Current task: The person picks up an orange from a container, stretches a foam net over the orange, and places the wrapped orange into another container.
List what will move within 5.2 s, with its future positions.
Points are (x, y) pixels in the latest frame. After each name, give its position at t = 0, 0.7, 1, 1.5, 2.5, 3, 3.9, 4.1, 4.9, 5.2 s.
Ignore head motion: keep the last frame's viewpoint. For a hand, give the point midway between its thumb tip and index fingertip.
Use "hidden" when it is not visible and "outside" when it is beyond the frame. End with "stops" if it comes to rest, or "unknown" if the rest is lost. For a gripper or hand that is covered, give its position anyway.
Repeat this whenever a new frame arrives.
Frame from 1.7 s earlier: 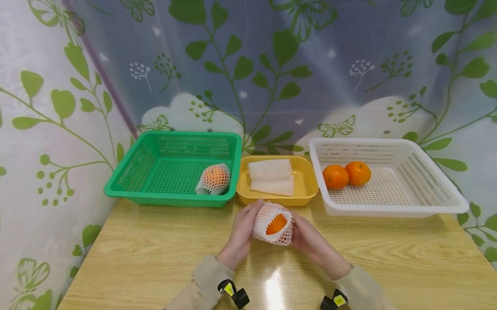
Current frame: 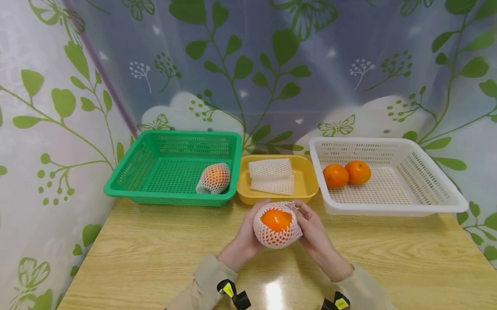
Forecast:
orange: (276, 224) (274, 209) (276, 209) (278, 215) (276, 207) (270, 201) (269, 199) (266, 198) (186, 152) (182, 161)
white foam net: (277, 226) (272, 210) (276, 211) (278, 216) (276, 208) (271, 205) (269, 205) (266, 202) (186, 155) (183, 166)
left hand: (275, 200) (258, 188) (259, 191) (266, 196) (278, 197) (268, 188) (271, 189) (268, 186) (192, 146) (186, 155)
right hand: (288, 203) (284, 197) (285, 196) (283, 202) (290, 199) (288, 192) (283, 195) (281, 196) (329, 166) (329, 167)

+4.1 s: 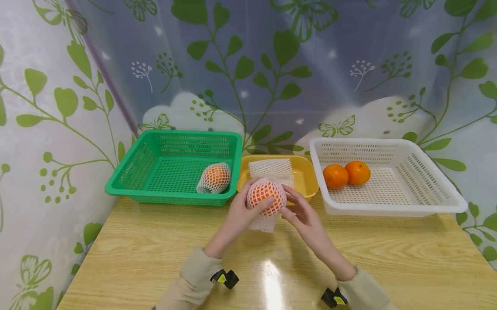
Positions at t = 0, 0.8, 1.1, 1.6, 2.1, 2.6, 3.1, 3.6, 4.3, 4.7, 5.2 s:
orange: (266, 197) (187, 151) (182, 160) (186, 178) stops
white foam net: (266, 201) (187, 154) (184, 165) (186, 179) stops
orange: (335, 177) (335, 177) (335, 177) (335, 175) (335, 177) (339, 169) (316, 168) (287, 184) (281, 190) (275, 211) (272, 223)
left hand: (268, 186) (193, 146) (187, 155) (190, 169) (187, 160) (191, 147) (249, 158) (283, 175) (280, 187) (277, 207) (274, 220)
right hand: (281, 196) (329, 166) (329, 167) (324, 171) (328, 177) (332, 168) (312, 168) (286, 184) (286, 183) (274, 206) (271, 219)

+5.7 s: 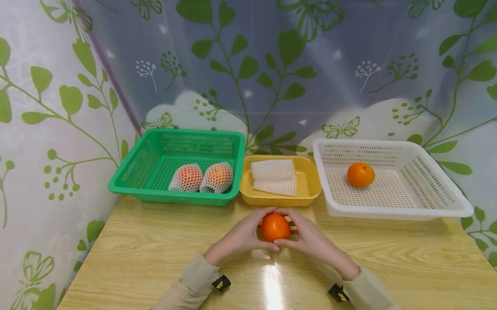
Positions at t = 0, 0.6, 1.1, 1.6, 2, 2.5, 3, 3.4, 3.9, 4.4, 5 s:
white foam net: (273, 169) (273, 169) (273, 169) (268, 171) (271, 159) (275, 153) (287, 163) (283, 178) (274, 185) (281, 206) (287, 205)
left hand: (276, 224) (275, 226) (274, 226) (274, 227) (275, 227) (276, 228) (269, 198) (261, 187) (260, 185) (274, 195) (273, 191)
right hand: (273, 223) (274, 220) (278, 178) (275, 171) (280, 163) (287, 158) (291, 171) (284, 184) (283, 186) (280, 195) (285, 197)

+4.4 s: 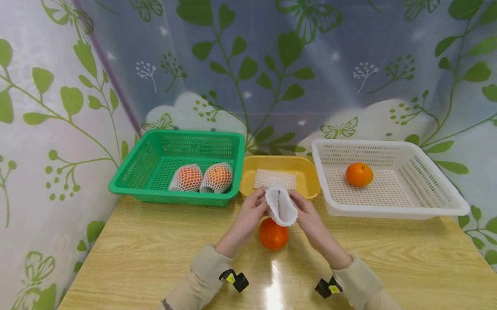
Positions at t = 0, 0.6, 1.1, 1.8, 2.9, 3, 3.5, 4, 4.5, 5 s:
orange: (273, 233) (273, 233) (273, 233) (272, 233) (275, 222) (275, 222) (277, 213) (273, 206) (267, 203) (272, 206)
white foam net: (280, 205) (286, 204) (277, 221) (272, 235) (275, 221) (275, 221) (278, 215) (275, 208) (270, 208) (274, 208)
left hand: (273, 195) (273, 191) (267, 201) (262, 212) (262, 198) (263, 198) (264, 190) (277, 198) (272, 193) (273, 195)
right hand: (279, 194) (284, 197) (290, 205) (283, 216) (281, 208) (282, 207) (286, 199) (286, 200) (289, 198) (279, 203)

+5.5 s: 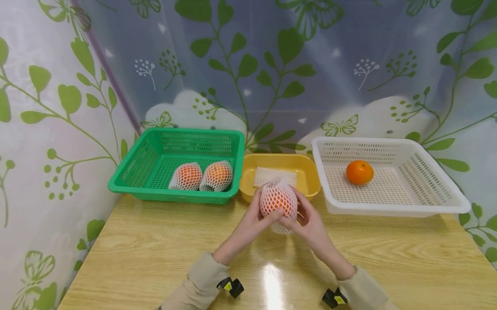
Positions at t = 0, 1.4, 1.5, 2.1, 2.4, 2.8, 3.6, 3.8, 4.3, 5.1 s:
orange: (277, 201) (153, 149) (154, 155) (160, 176) stops
white foam net: (278, 204) (154, 154) (155, 160) (162, 174) stops
orange: (360, 172) (360, 172) (360, 172) (359, 172) (357, 172) (359, 176) (344, 166) (332, 165) (301, 171) (277, 187)
left hand: (276, 192) (162, 145) (162, 149) (167, 168) (167, 162) (168, 164) (177, 148) (200, 149) (267, 174) (277, 182)
right hand: (284, 199) (349, 162) (351, 163) (353, 163) (350, 166) (351, 172) (338, 162) (328, 161) (307, 167) (284, 186)

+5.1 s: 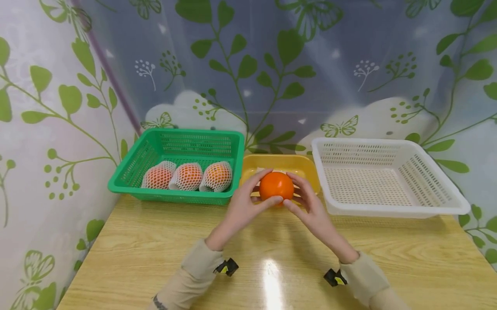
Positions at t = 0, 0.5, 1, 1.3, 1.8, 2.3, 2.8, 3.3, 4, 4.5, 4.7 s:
orange: (276, 188) (274, 212) (272, 223) (271, 227) stops
white foam net: (275, 180) (275, 180) (275, 180) (275, 180) (275, 180) (270, 180) (268, 176) (271, 157) (285, 161) (281, 175) (272, 176)
left hand: (276, 183) (276, 208) (274, 219) (275, 222) (273, 221) (273, 220) (273, 220) (270, 209) (261, 181) stops
right hand: (283, 187) (278, 207) (275, 219) (274, 222) (277, 192) (272, 182) (274, 178) (278, 159) (290, 165) (282, 179) (280, 181)

